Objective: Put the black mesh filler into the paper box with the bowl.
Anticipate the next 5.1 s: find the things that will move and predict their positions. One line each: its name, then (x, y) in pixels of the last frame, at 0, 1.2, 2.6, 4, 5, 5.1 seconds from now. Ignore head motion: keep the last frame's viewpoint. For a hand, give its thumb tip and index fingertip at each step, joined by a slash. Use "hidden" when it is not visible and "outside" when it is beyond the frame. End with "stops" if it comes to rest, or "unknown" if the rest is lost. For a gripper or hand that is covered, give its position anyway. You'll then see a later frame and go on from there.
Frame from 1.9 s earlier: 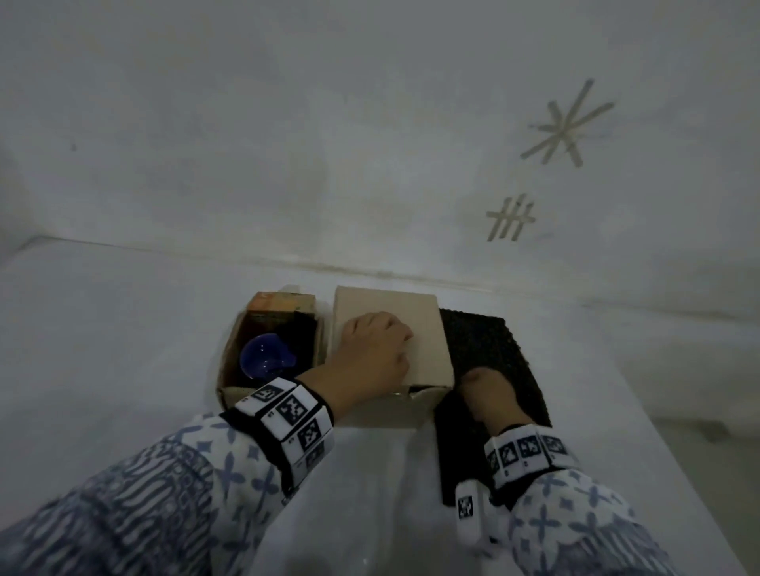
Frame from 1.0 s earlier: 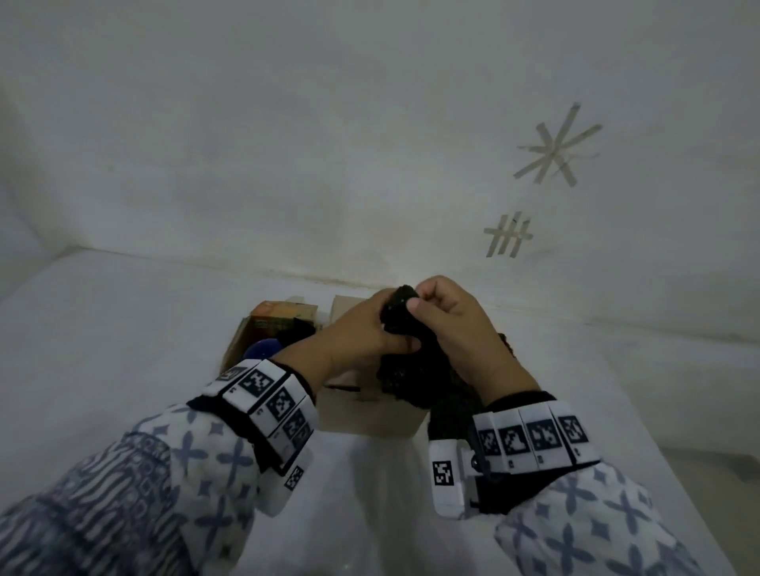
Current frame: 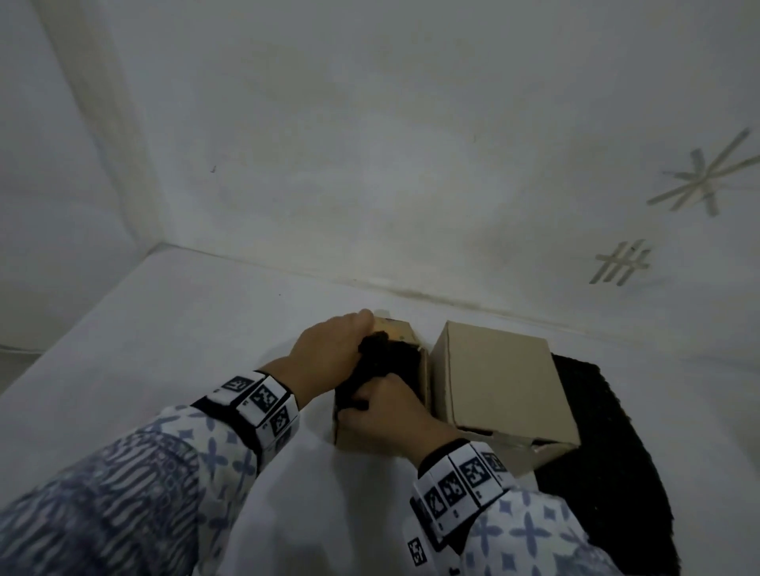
black mesh filler sheet: (378, 365) (370, 398) hidden hidden hidden hidden
black mesh filler sheet: (608, 457) (608, 457) (630, 416) (367, 382) stops
left hand: (360, 341)/(363, 334) (365, 410)/(364, 395) (615, 396)/(591, 329) (349, 361)/(344, 360) (350, 361)/(353, 353) (350, 364)/(352, 356)
right hand: (341, 411)/(351, 421) (374, 423)/(379, 424) (627, 371)/(644, 387) (364, 377)/(369, 358) (382, 358)/(379, 355) (387, 352)/(380, 349)

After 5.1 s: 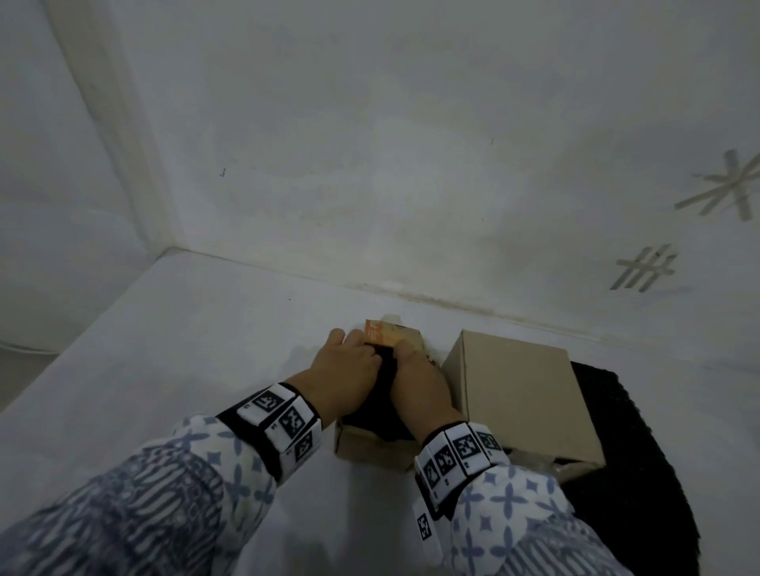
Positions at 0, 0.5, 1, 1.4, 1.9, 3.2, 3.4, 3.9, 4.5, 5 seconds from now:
black mesh filler sheet: (379, 398) (381, 393) (408, 415) (389, 393) (389, 393) (389, 393) (389, 393) (389, 393) hidden hidden
black mesh filler sheet: (635, 463) (635, 463) (635, 463) (639, 470) (712, 435) (367, 362) (368, 345) (375, 300) (378, 373) (386, 369)
left hand: (362, 373)/(364, 365) (367, 382)/(367, 360) (424, 354)/(443, 346) (564, 422)/(576, 407) (631, 358)/(632, 400) (349, 254)/(357, 270) (340, 248)/(354, 254) (326, 241)/(331, 244) (355, 367)/(356, 320) (358, 374)/(393, 324)
right hand: (400, 361)/(393, 358) (391, 392)/(397, 365) (538, 346)/(520, 341) (563, 495)/(576, 485) (626, 410)/(640, 418) (386, 341)/(393, 318) (422, 290)/(439, 286) (466, 279)/(465, 272) (406, 409)/(416, 413) (388, 405)/(410, 353)

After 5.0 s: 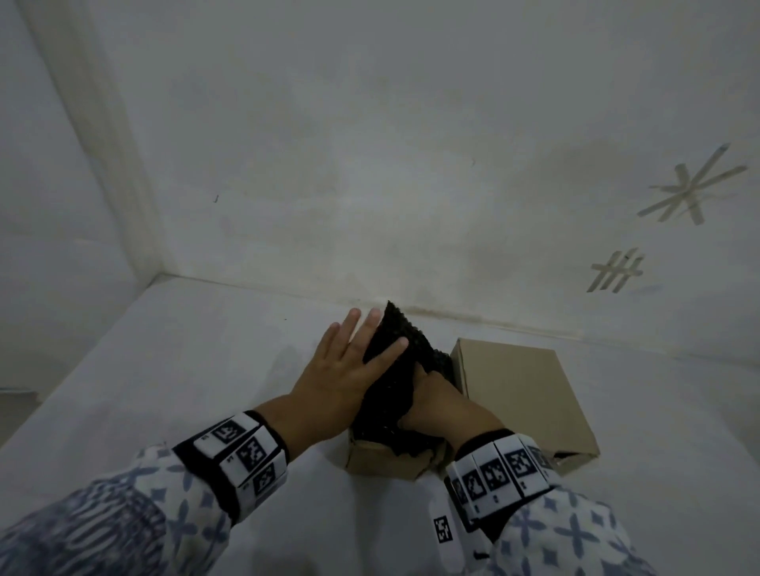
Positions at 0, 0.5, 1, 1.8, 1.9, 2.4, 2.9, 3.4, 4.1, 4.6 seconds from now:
black mesh filler sheet: (394, 380) (392, 384) (397, 388) (394, 391) (391, 393) (391, 396) (386, 398) (379, 398) (377, 398) (383, 387)
small paper box with orange-printed lid: (389, 428) (389, 428) (389, 428) (389, 428) (389, 428) (389, 428) (389, 428) (389, 428) (388, 413) (393, 405)
left hand: (364, 388)/(396, 337) (374, 410)/(385, 375) (385, 405)/(388, 376) (376, 404)/(384, 350) (370, 402)/(374, 361) (375, 405)/(388, 371) (357, 396)/(355, 401) (359, 394)/(371, 366) (361, 367)/(377, 352) (369, 338)/(359, 319)
right hand: (395, 415)/(411, 364) (383, 414)/(398, 370) (398, 401)/(398, 391) (395, 401)/(400, 372) (394, 408)/(404, 376) (387, 412)/(390, 397) (397, 422)/(400, 405) (382, 415)/(384, 375) (381, 425)/(382, 374) (366, 426)/(360, 391)

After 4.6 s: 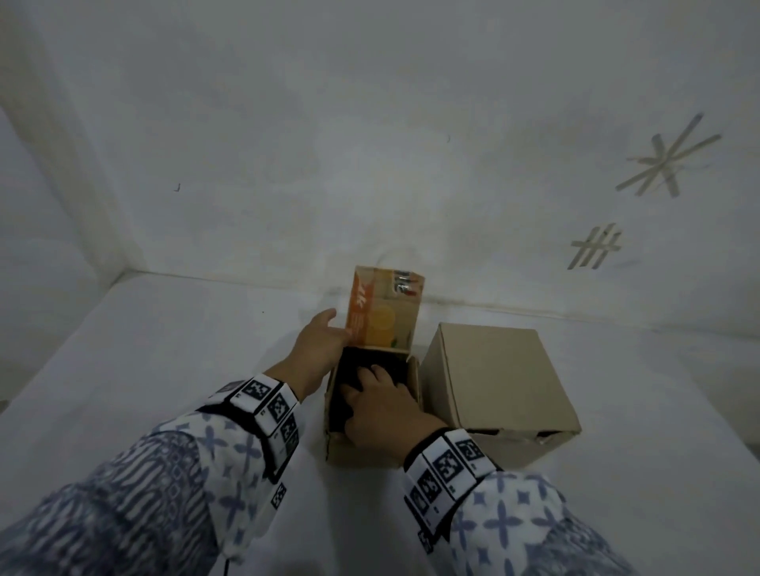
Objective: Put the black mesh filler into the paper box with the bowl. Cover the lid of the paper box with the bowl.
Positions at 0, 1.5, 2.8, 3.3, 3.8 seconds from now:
small paper box with orange-printed lid: (374, 394) (365, 388) (367, 373) (366, 377) (366, 391)
left hand: (348, 327)/(337, 308) (343, 381)/(356, 352) (364, 339)/(349, 337) (365, 359)/(351, 341) (364, 406)/(353, 357)
right hand: (347, 418)/(341, 382) (384, 382)/(368, 360) (379, 339)/(379, 345) (362, 362)/(377, 352) (373, 407)/(376, 374)

